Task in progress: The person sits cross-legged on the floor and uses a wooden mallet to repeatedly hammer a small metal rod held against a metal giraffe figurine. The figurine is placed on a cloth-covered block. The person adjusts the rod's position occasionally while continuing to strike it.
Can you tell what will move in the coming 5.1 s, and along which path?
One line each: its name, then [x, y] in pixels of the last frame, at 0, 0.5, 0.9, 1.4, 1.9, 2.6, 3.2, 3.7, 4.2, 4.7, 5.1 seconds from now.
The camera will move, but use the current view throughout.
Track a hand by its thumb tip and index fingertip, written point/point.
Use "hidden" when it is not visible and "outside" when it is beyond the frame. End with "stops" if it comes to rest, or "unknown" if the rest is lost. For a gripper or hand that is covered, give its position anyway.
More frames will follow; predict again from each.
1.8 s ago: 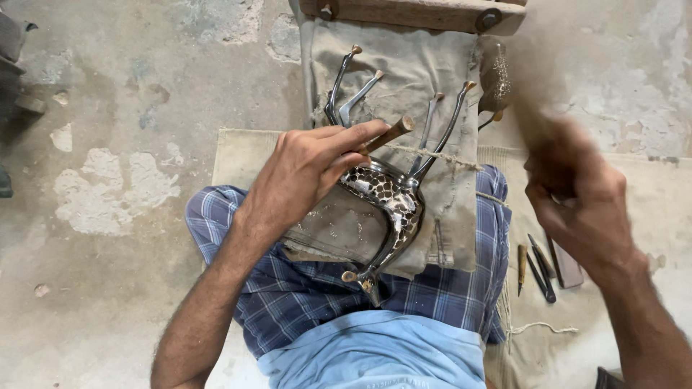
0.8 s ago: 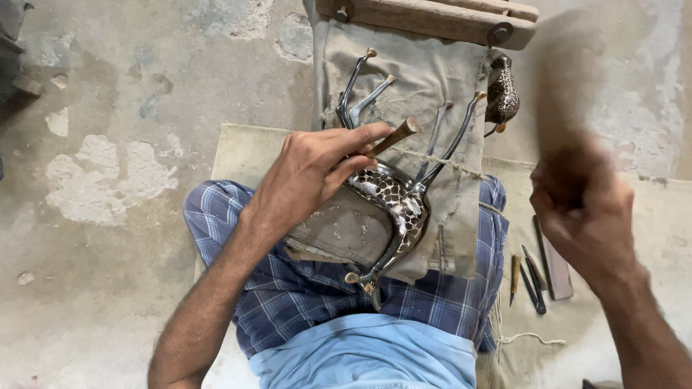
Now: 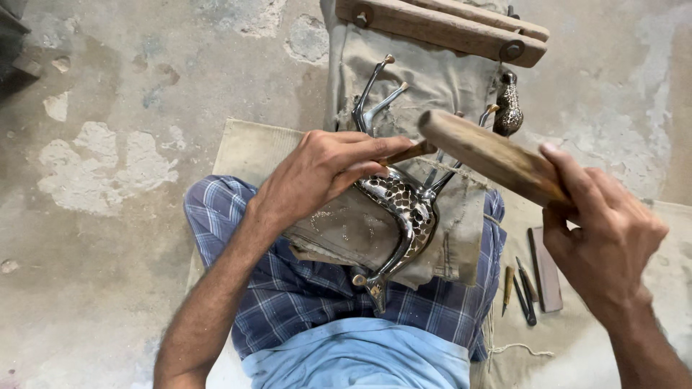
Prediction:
wooden mallet: [500, 162] [524, 172] [594, 201] [490, 114] [466, 138] [484, 142] [487, 141] [482, 131] [497, 126] [554, 110] [571, 89]
small metal rod (chisel): [404, 155] [375, 140] [362, 135] [364, 138] [370, 152] [377, 146] [377, 145] [377, 141] [375, 145] [373, 142] [375, 139]
left hand: [382, 174]/[409, 146] [369, 154]/[382, 130] [360, 168]/[361, 126] [361, 168]/[363, 129] [358, 171]/[367, 140] [359, 167]/[372, 136] [360, 167]/[372, 133] stops
right hand: [552, 199]/[559, 154] [546, 213]/[559, 165] [477, 229]/[485, 203] [528, 186]/[554, 117] [546, 179]/[523, 110] [569, 194]/[544, 131] [564, 192]/[554, 115] [572, 179]/[545, 109] [569, 185]/[551, 111] [570, 173]/[598, 82] [566, 177]/[594, 89]

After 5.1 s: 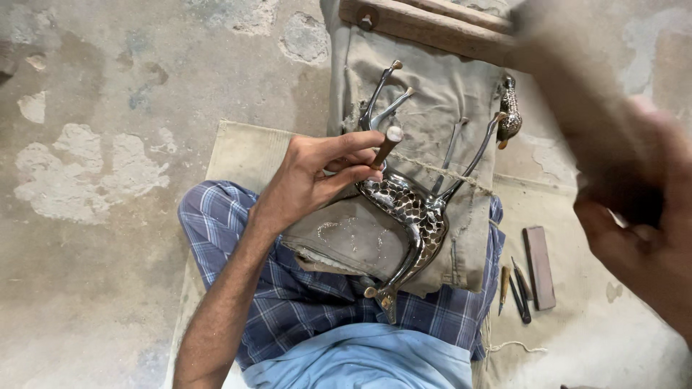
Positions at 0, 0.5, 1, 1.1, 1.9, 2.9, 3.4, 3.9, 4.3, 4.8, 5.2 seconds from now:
wooden mallet: [584, 108] [537, 112] [507, 64] [501, 64] [477, 46] [475, 59] [472, 55] [478, 47] [475, 49] [453, 49] outside
small metal rod (chisel): [386, 148] [367, 121] [362, 112] [363, 113] [370, 114] [370, 113] [367, 113] stops
left hand: [371, 174]/[382, 138] [370, 160]/[365, 115] [370, 151]/[358, 108] [370, 152]/[358, 108] [375, 152]/[369, 110] [372, 151]/[368, 111] [371, 152]/[364, 107] [372, 151]/[359, 106] stops
right hand: [576, 189]/[607, 109] [576, 173]/[576, 96] [549, 136]/[556, 57] [548, 128]/[547, 52] [560, 71]/[535, 6] [556, 79]/[526, 19] [551, 71]/[510, 12] [564, 63]/[520, 10] [549, 65]/outside [516, 64]/[498, 1] [540, 39]/outside

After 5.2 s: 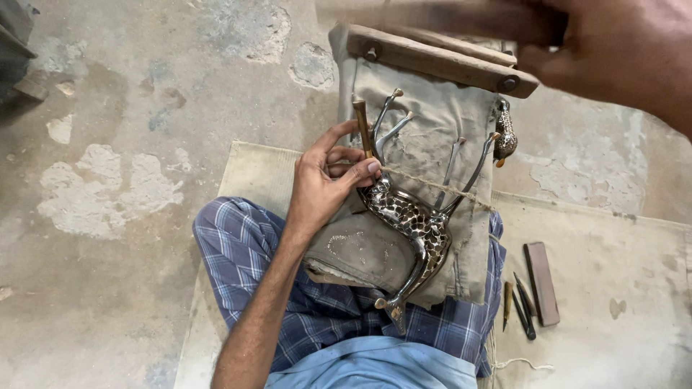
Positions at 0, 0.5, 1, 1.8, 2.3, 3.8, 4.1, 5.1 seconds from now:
wooden mallet: [449, 15] [451, 60] [455, 50] [476, 21] [475, 22] [474, 70] [562, 15] [533, 16]
right hand: [527, 61]/[519, 24] [527, 79]/[485, 23] [527, 78]/[495, 21] [526, 70]/[509, 22] [526, 77]/[510, 28] [565, 70]/[513, 34] [544, 44]/[555, 23] [548, 57]/[550, 46]

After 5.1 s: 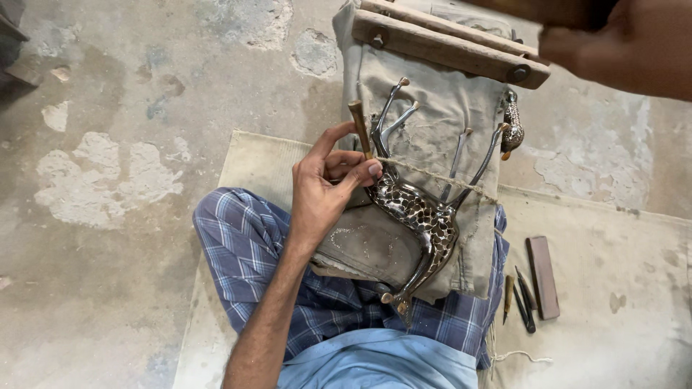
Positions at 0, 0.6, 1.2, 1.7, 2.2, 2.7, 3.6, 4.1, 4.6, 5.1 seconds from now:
wooden mallet: [541, 10] [551, 12] [505, 21] [505, 19] [467, 52] [480, 70] [486, 79] [563, 28] [485, 71] [539, 70]
small metal rod (chisel): [361, 130] [361, 129] [358, 132] [358, 134] [358, 134] [357, 134] [368, 138] [367, 133] [368, 135] [314, 134]
left hand: [372, 165]/[359, 128] [371, 162]/[358, 124] [373, 164]/[359, 125] [370, 167]/[358, 129] [368, 167]/[357, 128] [371, 168]/[358, 129] [375, 169]/[362, 128] [375, 170]/[366, 126] [375, 169]/[364, 127] [341, 164]/[317, 127]
right hand: [554, 53]/[556, 41] [549, 47]/[548, 28] [545, 75]/[499, 26] [531, 55]/[511, 1] [555, 64]/[512, 17] [578, 83]/[506, 34] [575, 90]/[521, 37] [556, 64]/[541, 6] [577, 75]/[531, 26] [566, 159]/[574, 94]

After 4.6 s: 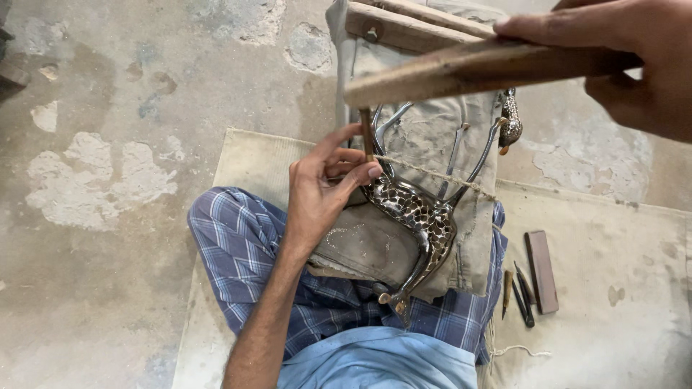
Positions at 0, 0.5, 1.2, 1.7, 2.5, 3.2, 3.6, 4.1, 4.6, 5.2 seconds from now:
wooden mallet: [487, 68] [541, 67] [556, 99] [520, 112] [531, 118] [510, 134] [457, 149] [467, 131] [432, 118] [387, 129]
small metal rod (chisel): [368, 133] [312, 132] [407, 127] [411, 126] [388, 123] [331, 154] [354, 168] stops
left hand: [375, 168]/[363, 125] [339, 162]/[315, 125] [399, 164]/[407, 116] [398, 162]/[406, 115] [387, 145]/[389, 107] [357, 174]/[330, 148] [366, 183]/[353, 156] stops
right hand: [580, 73]/[534, 22] [568, 158]/[577, 92] [539, 183]/[557, 136] [578, 163]/[563, 96] [596, 160]/[581, 94] [513, 221]/[518, 173] [541, 196]/[534, 126] [550, 171]/[516, 110] [542, 156]/[493, 94] [501, 153]/[437, 95]

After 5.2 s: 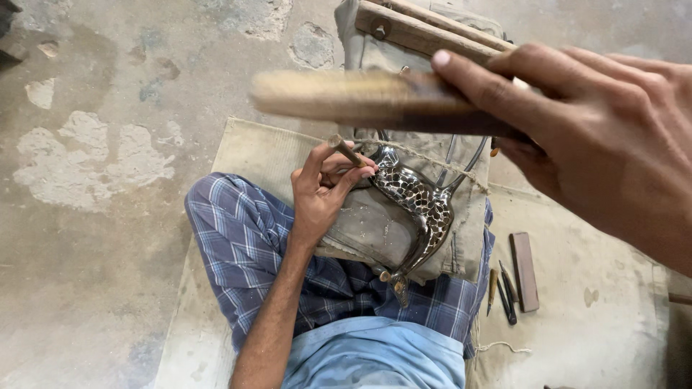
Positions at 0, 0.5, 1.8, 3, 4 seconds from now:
wooden mallet: [389, 103] [405, 121] [413, 114] [435, 102] [455, 104]
small metal rod (chisel): [350, 153] [352, 154] [355, 154] [356, 136] [332, 165]
left hand: [363, 170]/[349, 137] [364, 169]/[353, 141] [363, 168]/[354, 137] [367, 160]/[355, 123] [348, 174]/[336, 152]
right hand: [490, 129]/[438, 70] [510, 116]/[450, 76] [531, 145]/[480, 86] [529, 127]/[484, 71] [556, 155]/[532, 83]

